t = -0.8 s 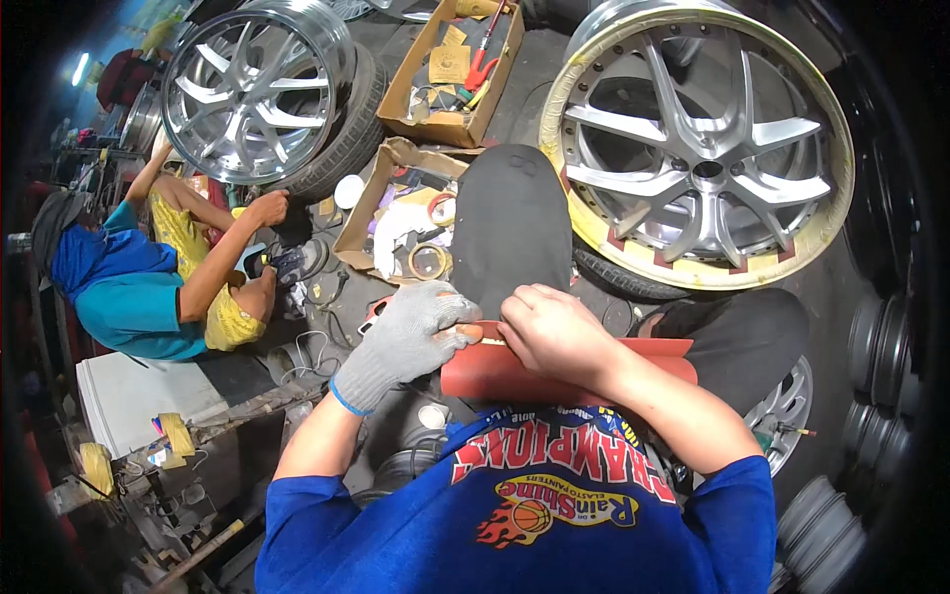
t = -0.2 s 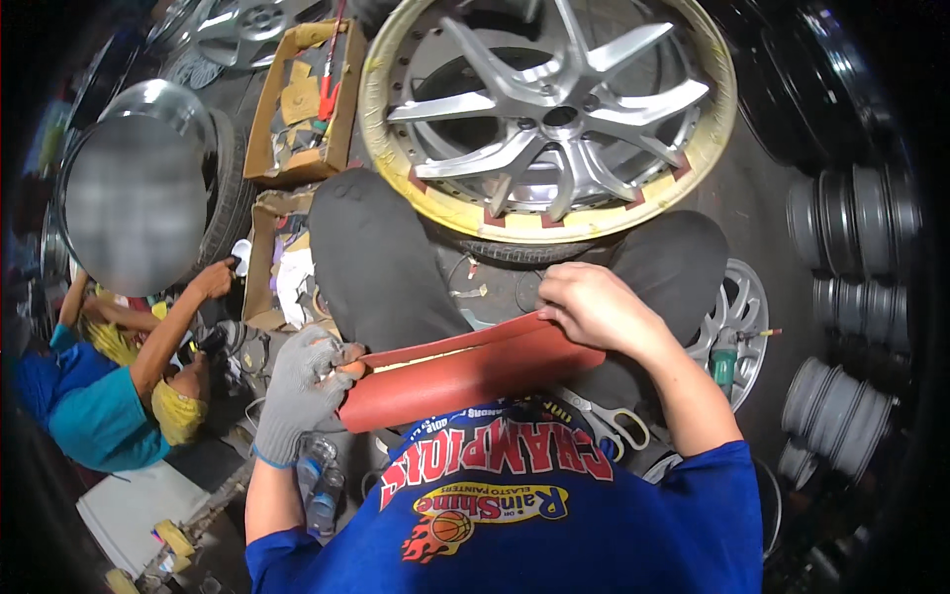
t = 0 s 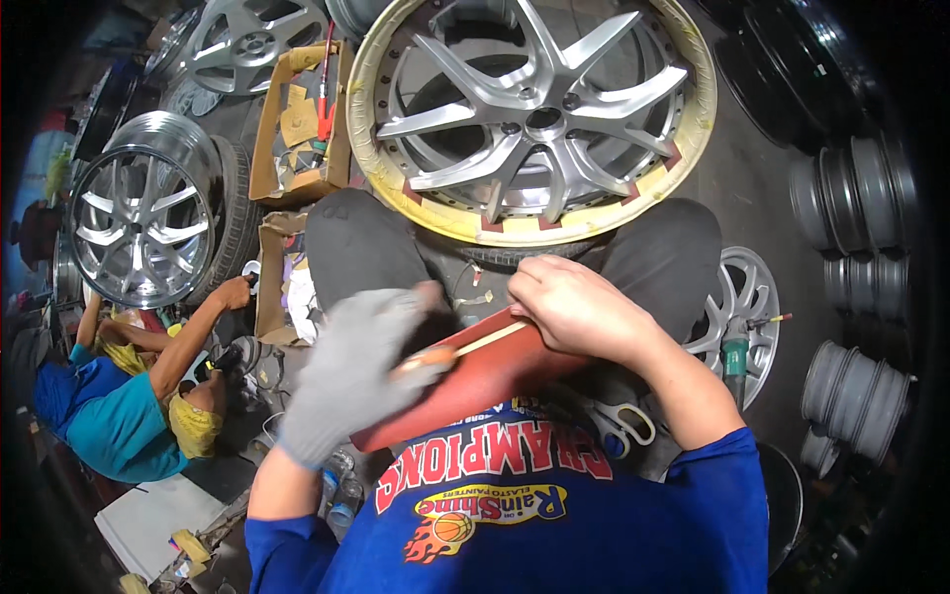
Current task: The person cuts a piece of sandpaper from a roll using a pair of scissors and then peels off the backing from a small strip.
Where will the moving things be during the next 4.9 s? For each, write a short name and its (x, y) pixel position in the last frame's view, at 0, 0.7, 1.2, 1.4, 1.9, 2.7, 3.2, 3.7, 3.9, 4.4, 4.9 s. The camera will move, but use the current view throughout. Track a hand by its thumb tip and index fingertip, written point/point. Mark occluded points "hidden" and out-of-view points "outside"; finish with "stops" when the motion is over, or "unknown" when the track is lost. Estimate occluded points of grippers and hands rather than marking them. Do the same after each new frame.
red sandpaper roll: (463, 380) (451, 348) (434, 360) (401, 345) (282, 273) (265, 241) (270, 241) (310, 246) (393, 282) (462, 285) (499, 282)
left hand: (436, 357)/(420, 315) (425, 299)/(423, 301) (423, 322)/(408, 312) (384, 283)/(375, 255) (281, 329)/(283, 301) (241, 264)/(219, 251) (236, 301)/(254, 259) (288, 305)/(298, 265) (348, 325)/(355, 296) (435, 308)/(414, 291) (487, 297)/(467, 285)
right hand: (522, 311)/(529, 301) (517, 284)/(530, 283) (526, 288)/(509, 218) (455, 285)/(465, 260) (381, 283)/(370, 211) (343, 259)/(314, 211) (339, 345)/(304, 304) (381, 354)/(378, 237) (494, 380)/(497, 285) (665, 348)/(672, 332) (598, 453)/(598, 434)

